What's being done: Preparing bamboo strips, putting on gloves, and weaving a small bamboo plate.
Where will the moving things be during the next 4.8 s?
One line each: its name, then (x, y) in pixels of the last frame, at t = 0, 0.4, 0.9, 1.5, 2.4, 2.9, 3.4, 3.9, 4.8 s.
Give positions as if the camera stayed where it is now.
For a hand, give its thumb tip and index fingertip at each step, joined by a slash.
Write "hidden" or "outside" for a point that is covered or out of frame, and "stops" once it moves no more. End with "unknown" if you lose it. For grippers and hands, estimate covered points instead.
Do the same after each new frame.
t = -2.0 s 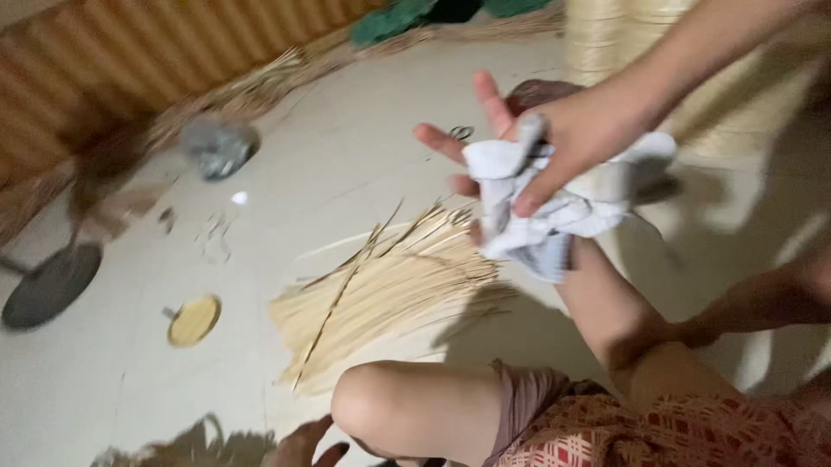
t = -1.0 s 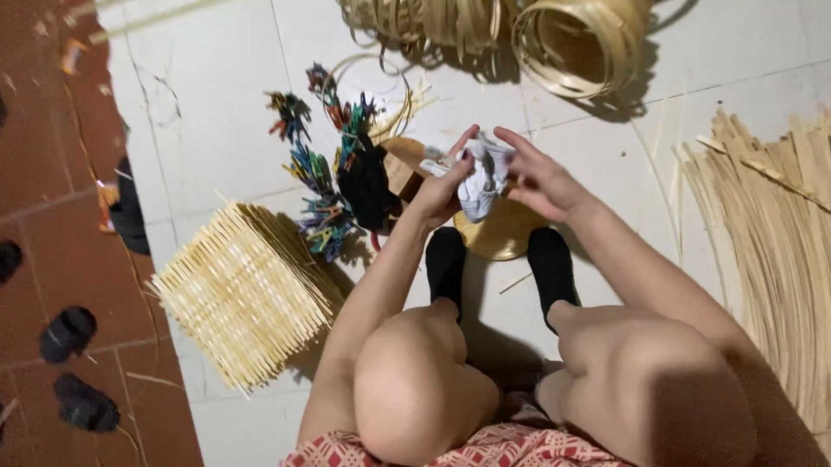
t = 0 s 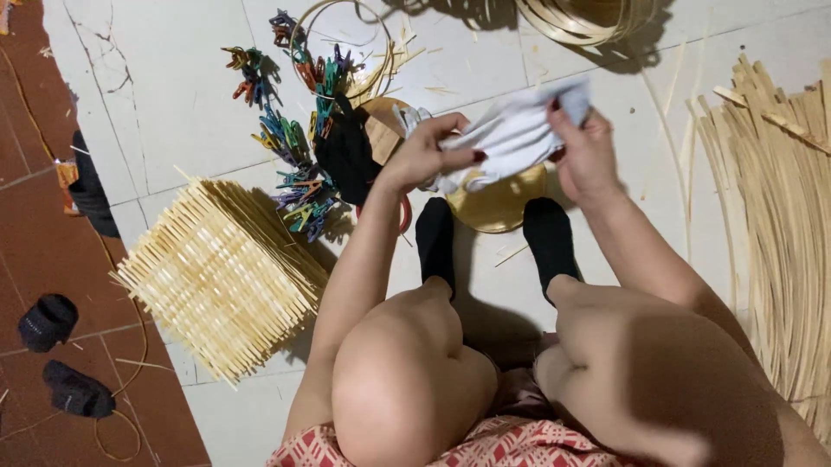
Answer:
white work glove with grey cuff: (519, 132) (498, 106) (503, 94) (534, 166) stops
white work glove with grey cuff: (413, 123) (420, 144) stops
left hand: (479, 160)/(475, 143) (437, 89)/(441, 80) (486, 103)/(484, 66) (464, 68)/outside (586, 314)/(613, 189) (601, 375)/(626, 284) (599, 370)/(609, 270) (562, 358)/(552, 265) (596, 461)/(524, 379)
right hand: (554, 113)/(548, 104) (561, 109)/(564, 69) (517, 118)/(518, 66) (559, 94)/(572, 3) (610, 271)/(665, 170) (623, 339)/(668, 277) (624, 331)/(651, 258) (611, 331)/(595, 245) unknown

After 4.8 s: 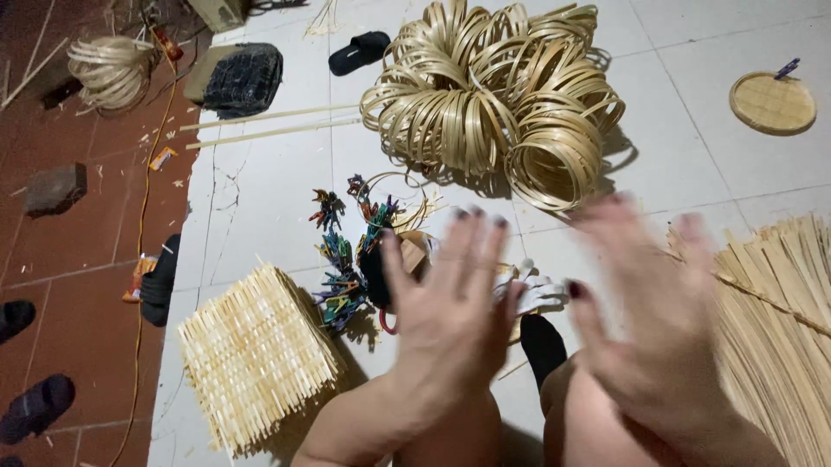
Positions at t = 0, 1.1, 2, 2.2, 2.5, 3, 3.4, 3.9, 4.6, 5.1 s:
white work glove with grey cuff: (532, 292) (502, 293) (496, 259) (494, 272) (488, 264) (482, 253) (481, 260) (495, 236) (482, 268) (482, 253)
left hand: (514, 291)/(488, 233) (495, 291)/(496, 265) (459, 251)/(461, 249) (454, 253)/(457, 248) (458, 265)/(457, 260) (474, 270)/(477, 263) (469, 263)/(467, 257) (490, 272)/(491, 262) (471, 273)/(482, 277) (470, 277)/(476, 267)
right hand: (584, 297)/(610, 226) (512, 304)/(503, 293) (526, 274)/(517, 259) (526, 268)/(516, 258) (528, 261)/(528, 248) (482, 276)/(486, 262) (498, 275)/(494, 268) (501, 258)/(502, 251) (489, 282)/(487, 274) (483, 292)/(480, 285)

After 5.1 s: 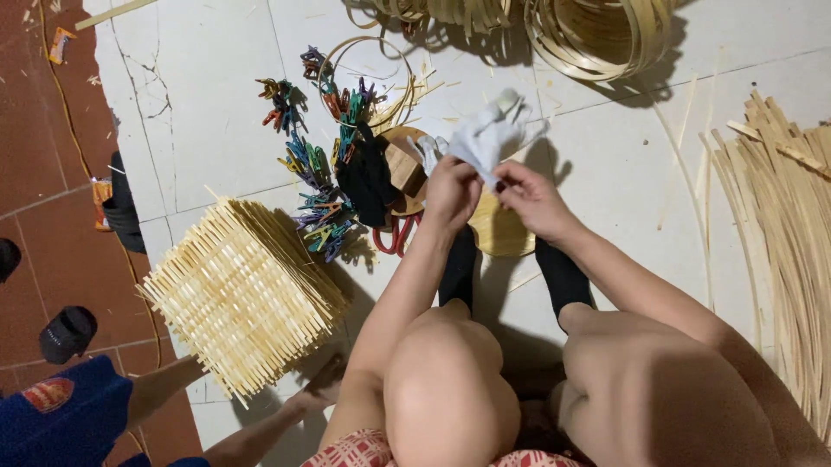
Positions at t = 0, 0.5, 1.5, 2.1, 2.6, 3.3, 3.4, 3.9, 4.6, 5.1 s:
white work glove with grey cuff: (491, 136) (463, 155) (451, 147) (452, 123) (445, 136) (471, 137) (472, 137) (473, 136) (456, 143) (458, 151)
left hand: (477, 164)/(483, 148) (464, 151)/(473, 149) (460, 116)/(486, 116) (435, 94)/(457, 67) (469, 92)/(475, 75) (497, 128)/(494, 67) (502, 135)/(493, 71) (514, 128)/(495, 90) (411, 100)/(460, 62) (434, 107)/(480, 75)
right hand: (496, 191)/(491, 183) (475, 204)/(472, 200) (476, 205)/(466, 198) (462, 213)/(456, 207) (464, 223)/(458, 216) (496, 190)/(499, 172) (491, 200)/(492, 190) (473, 222)/(468, 209) (480, 186)/(479, 180) (544, 134)/(537, 123)

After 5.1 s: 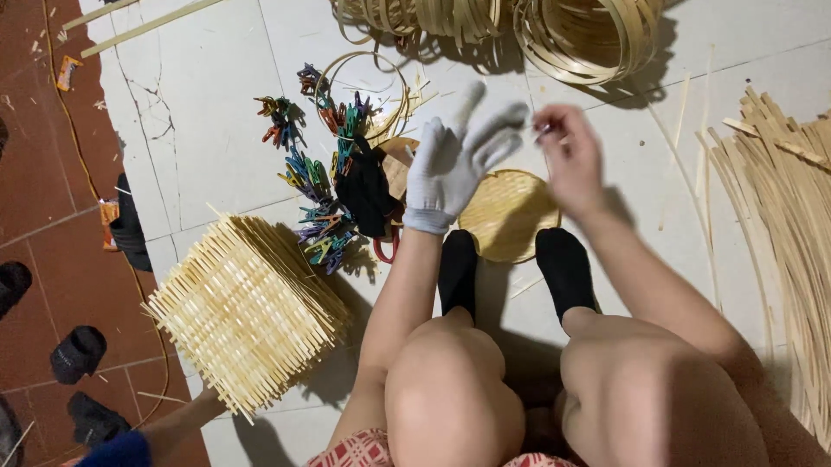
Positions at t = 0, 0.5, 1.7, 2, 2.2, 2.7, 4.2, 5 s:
white work glove with grey cuff: (451, 162) (464, 192) (480, 209) (472, 203) (405, 189) (426, 207) (447, 219) (461, 207)
white work glove with grey cuff: (423, 175) (423, 175) (423, 175) (423, 175) (437, 186) (476, 172) (492, 167) (498, 166)
left hand: (423, 121)/(469, 87) (433, 142)/(514, 131) (540, 200)/(523, 121) (500, 185)/(519, 153) (441, 170)/(429, 166) (469, 187)/(461, 182) (487, 192)/(492, 188) (484, 164)/(493, 153)
right hand: (537, 141)/(530, 131) (519, 174)/(510, 159) (529, 211)/(495, 194) (514, 218)/(510, 208) (517, 209)/(511, 180) (509, 201)/(512, 176) (505, 204)/(504, 189) (483, 204)/(485, 206)

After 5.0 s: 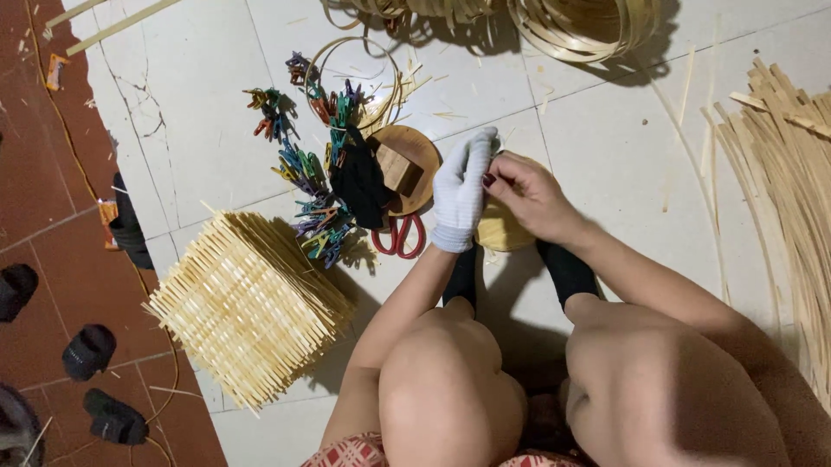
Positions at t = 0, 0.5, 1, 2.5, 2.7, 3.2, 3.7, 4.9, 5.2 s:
white work glove with grey cuff: (458, 192) (461, 198) (454, 197) (476, 212) (467, 203) (480, 209) (503, 210) (453, 221) (479, 215)
white work glove with grey cuff: (491, 153) (494, 164) (490, 177) (524, 154) (517, 141) (523, 133) (524, 137) (563, 106) (542, 108)
left hand: (480, 146)/(489, 133) (487, 153)/(493, 147) (483, 149)/(486, 137) (516, 204)/(515, 192) (509, 181)/(510, 172) (525, 192)/(528, 180) (552, 204)/(555, 192) (529, 192)/(519, 176) (520, 177)/(518, 160)
right hand: (481, 188)/(483, 190) (491, 187)/(491, 189) (482, 212)/(492, 210) (538, 158)/(521, 136) (525, 148)/(518, 131) (506, 129)/(496, 105) (515, 94)/(476, 95) (494, 102)/(504, 36) (509, 100)/(524, 40)

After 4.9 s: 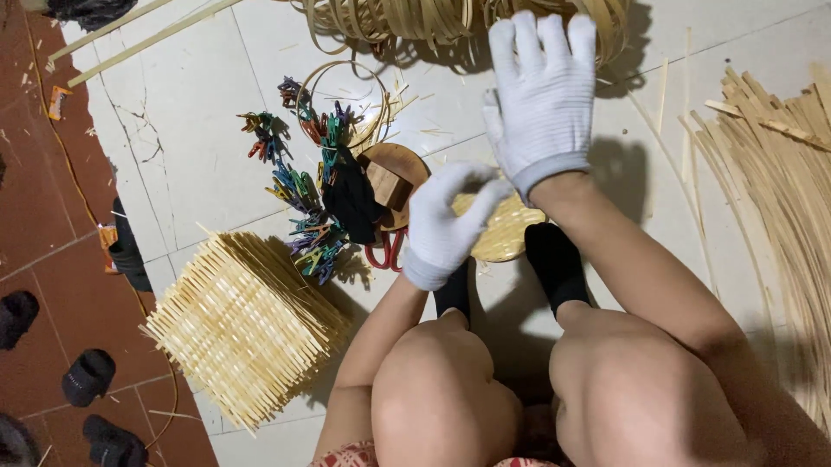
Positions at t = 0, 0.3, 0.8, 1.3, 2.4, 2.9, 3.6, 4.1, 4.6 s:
white work glove with grey cuff: (444, 227) (470, 220) (493, 239) (419, 195) (472, 211) (435, 219) (434, 220) (477, 221) (480, 231)
white work glove with grey cuff: (543, 110) (528, 112) (516, 170) (543, 149) (542, 172) (566, 160) (525, 182) (534, 165) (535, 184)
left hand: (518, 196)/(508, 180) (509, 182)/(506, 165) (529, 238)/(541, 235) (453, 145)/(439, 121) (509, 178)/(506, 173) (480, 186)/(472, 179) (462, 180)/(458, 155) (525, 196)/(522, 184) (521, 214)/(530, 208)
right hand: (481, 109)/(486, 45) (496, 106)/(508, 48) (457, 163)/(468, 134) (548, 92)/(499, 68) (542, 130)/(545, 63) (581, 94)/(550, 61) (481, 182)/(483, 98) (478, 181)/(474, 119) (483, 187)/(454, 138)

